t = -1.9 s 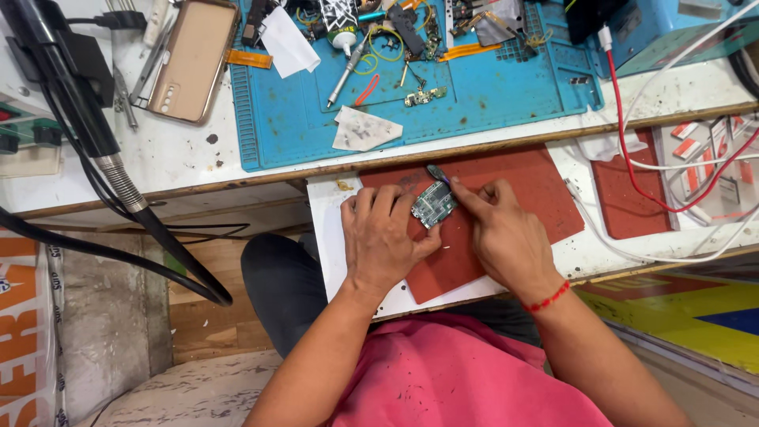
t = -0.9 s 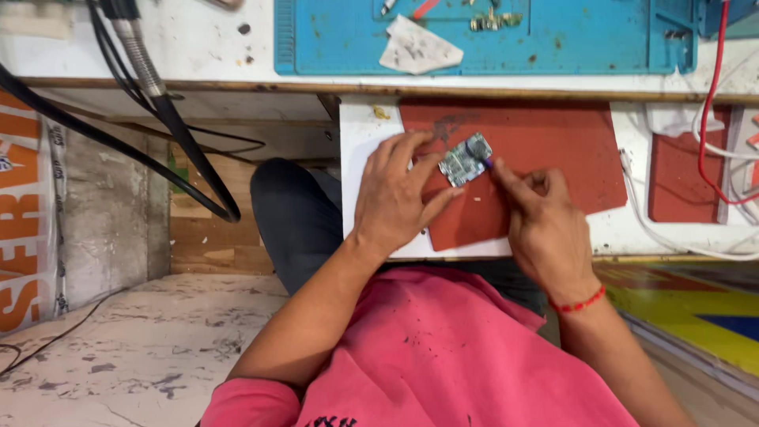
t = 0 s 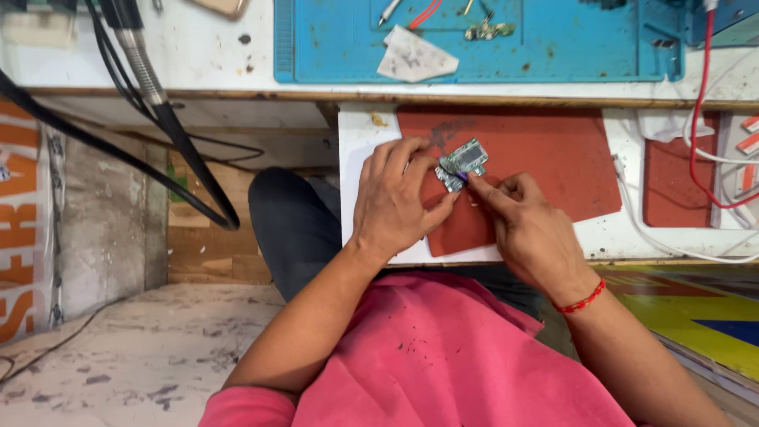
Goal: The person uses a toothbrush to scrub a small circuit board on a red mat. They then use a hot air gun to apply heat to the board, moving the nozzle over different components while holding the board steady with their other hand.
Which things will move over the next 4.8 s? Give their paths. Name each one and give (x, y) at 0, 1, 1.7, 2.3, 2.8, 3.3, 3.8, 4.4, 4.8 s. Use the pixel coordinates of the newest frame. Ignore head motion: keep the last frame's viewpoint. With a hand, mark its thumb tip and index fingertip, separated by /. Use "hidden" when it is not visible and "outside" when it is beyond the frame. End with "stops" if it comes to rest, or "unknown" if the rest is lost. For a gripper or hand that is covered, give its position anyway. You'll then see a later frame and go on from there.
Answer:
purple and teal toothbrush: (467, 181) (485, 172) (624, 168) stops
small green circuit board: (463, 164) (454, 170) (463, 170) (463, 170) (467, 184) (463, 174) (470, 163) (460, 174) (456, 168)
black hot air gun: (121, 14) (121, 14) outside (452, 227) (367, 265) (395, 237) (396, 214) (415, 255) (403, 245)
left hand: (448, 199)/(433, 163) (445, 204)/(432, 168) (139, 1)/outside (412, 241)/(406, 223) (393, 212)/(409, 206) (413, 201)/(411, 189) (421, 187)/(410, 174) (431, 200)/(416, 187) (431, 204)/(415, 189)
right hand: (496, 209)/(471, 179) (518, 213)/(494, 170) (524, 188)/(536, 167) (481, 223)/(489, 202) (487, 221)/(481, 176) (493, 173)/(479, 151) (498, 158)/(486, 132) (491, 181)/(479, 150) (486, 166)/(469, 137)

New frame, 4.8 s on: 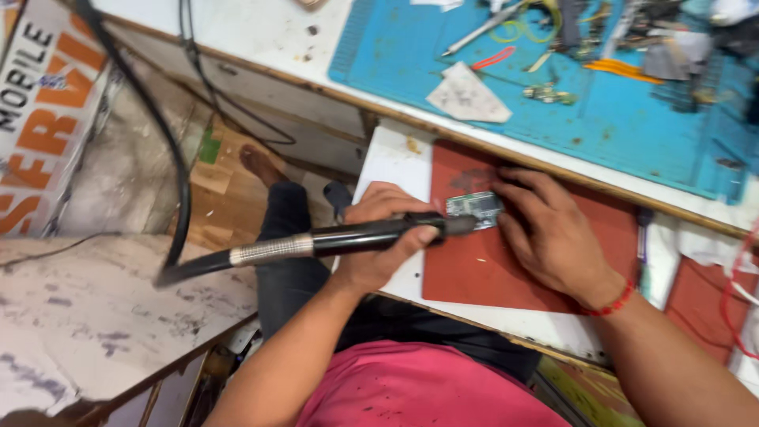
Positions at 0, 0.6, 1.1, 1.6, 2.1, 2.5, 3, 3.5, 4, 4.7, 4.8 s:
black hot air gun: (374, 235) (358, 220) (367, 210) (360, 223) (368, 227) (356, 227) (359, 225) (368, 228) (369, 236) (385, 239) (369, 225)
left hand: (429, 223)/(421, 204) (414, 203)/(409, 190) (431, 202)/(420, 184) (425, 202)/(415, 190) (431, 221)/(424, 205) (417, 213)/(408, 200) (425, 219)/(418, 204) (428, 223)/(421, 206) (425, 220)/(414, 204) (440, 235)/(427, 201) (438, 231)/(427, 199)
right hand: (503, 217)/(497, 181) (503, 220)/(504, 181) (509, 210)/(508, 172) (516, 217)/(508, 183) (502, 226)/(497, 191) (498, 232)/(499, 197) (505, 229)/(502, 193) (490, 236)/(491, 185) (499, 232)/(498, 187) (508, 225)/(507, 188) (508, 226)/(507, 189)

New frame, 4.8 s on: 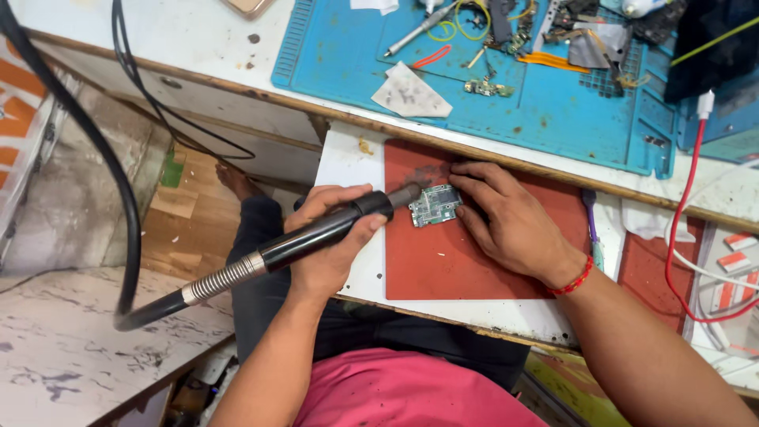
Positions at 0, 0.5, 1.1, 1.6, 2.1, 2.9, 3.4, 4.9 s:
black hot air gun: (323, 231) (331, 245) (315, 255) (327, 261) (330, 262) (312, 250) (328, 256) (311, 254)
left hand: (392, 226)/(376, 198) (387, 233)/(376, 207) (376, 245)/(360, 216) (384, 250)/(365, 222) (389, 252)/(366, 223) (378, 236)/(358, 217) (389, 251)/(369, 223) (369, 239)/(352, 219)
right hand: (460, 212)/(452, 177) (461, 212)/(452, 179) (457, 220)/(447, 185) (455, 222)/(447, 189) (455, 220)/(448, 188) (457, 216)/(452, 185) (444, 237)/(434, 189) (451, 228)/(434, 187)

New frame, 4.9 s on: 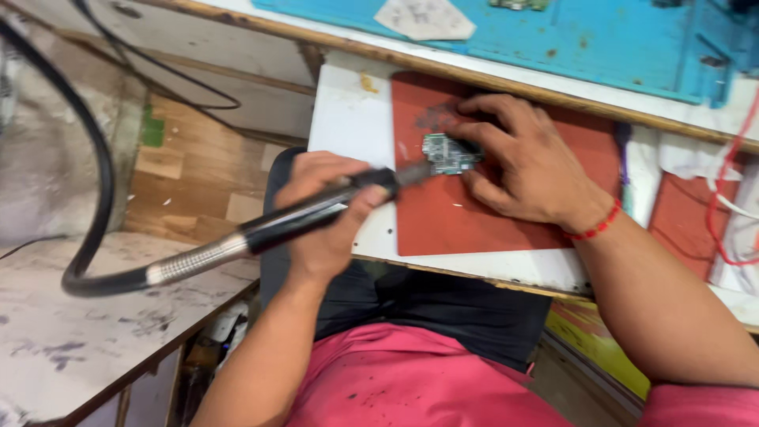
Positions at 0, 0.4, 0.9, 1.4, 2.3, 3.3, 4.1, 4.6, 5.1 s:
small green circuit board: (452, 154) (451, 155) (453, 152) (448, 154) (440, 145) (434, 164) (437, 160) stops
black hot air gun: (318, 211) (325, 219) (316, 201) (311, 209) (290, 187) (299, 196) (318, 209) (311, 208) (326, 205)
left hand: (383, 192)/(362, 170) (386, 200)/(367, 180) (382, 181)/(361, 159) (379, 193)/(362, 172) (352, 174)/(335, 155) (367, 176)/(354, 156) (382, 198)/(361, 169) (374, 191)/(356, 168) (391, 197)/(373, 171)
right hand: (473, 177)/(454, 129) (475, 176)/(449, 130) (477, 171)/(455, 129) (469, 177)/(459, 130) (474, 156)/(459, 122) (462, 171)/(454, 134) (471, 172)/(457, 134) stops

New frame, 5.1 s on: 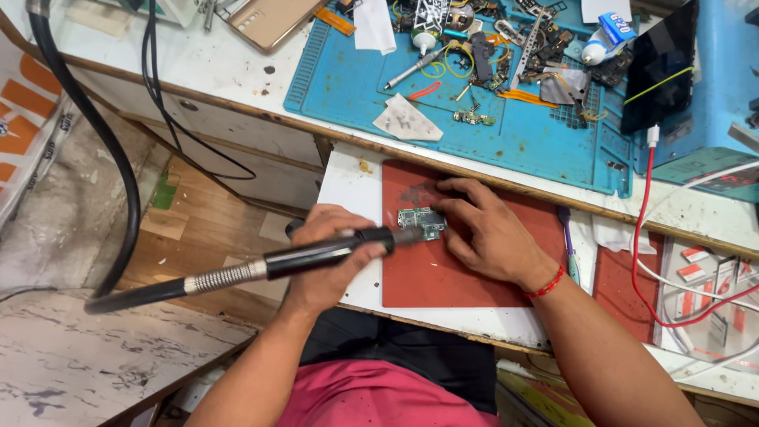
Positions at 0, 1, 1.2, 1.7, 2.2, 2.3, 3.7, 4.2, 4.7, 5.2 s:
black hot air gun: (326, 253) (313, 237) (317, 248) (316, 244) (317, 247) (327, 256) (326, 247) (318, 242) (320, 241) (317, 247)
left hand: (382, 250)/(368, 227) (374, 234)/(360, 217) (374, 248)/(360, 230) (381, 241)/(364, 221) (376, 243)/(361, 221) (382, 250)/(365, 224) (383, 245)/(367, 221) (380, 245)/(361, 221) (381, 242)/(366, 214) (375, 245)/(360, 217)

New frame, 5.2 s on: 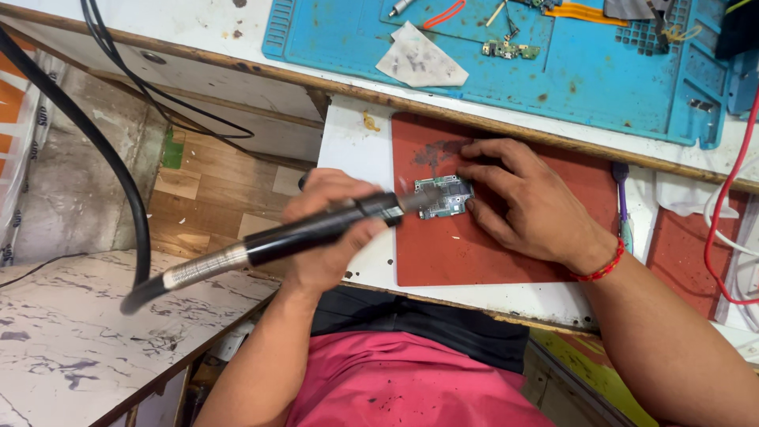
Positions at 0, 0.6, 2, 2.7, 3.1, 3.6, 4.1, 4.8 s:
black hot air gun: (320, 230) (330, 240) (334, 250) (328, 248) (324, 241) (319, 245) (307, 235) (313, 230)
left hand: (388, 224)/(369, 190) (395, 235)/(375, 201) (391, 246)/(378, 215) (391, 242)/(375, 211) (381, 237)/(369, 209) (384, 241)/(370, 209) (376, 229)/(360, 203) (381, 225)/(362, 199)
right hand: (473, 206)/(462, 173) (473, 205)/(460, 169) (461, 237)/(449, 179) (465, 232)/(458, 180) (471, 223)/(460, 174) stops

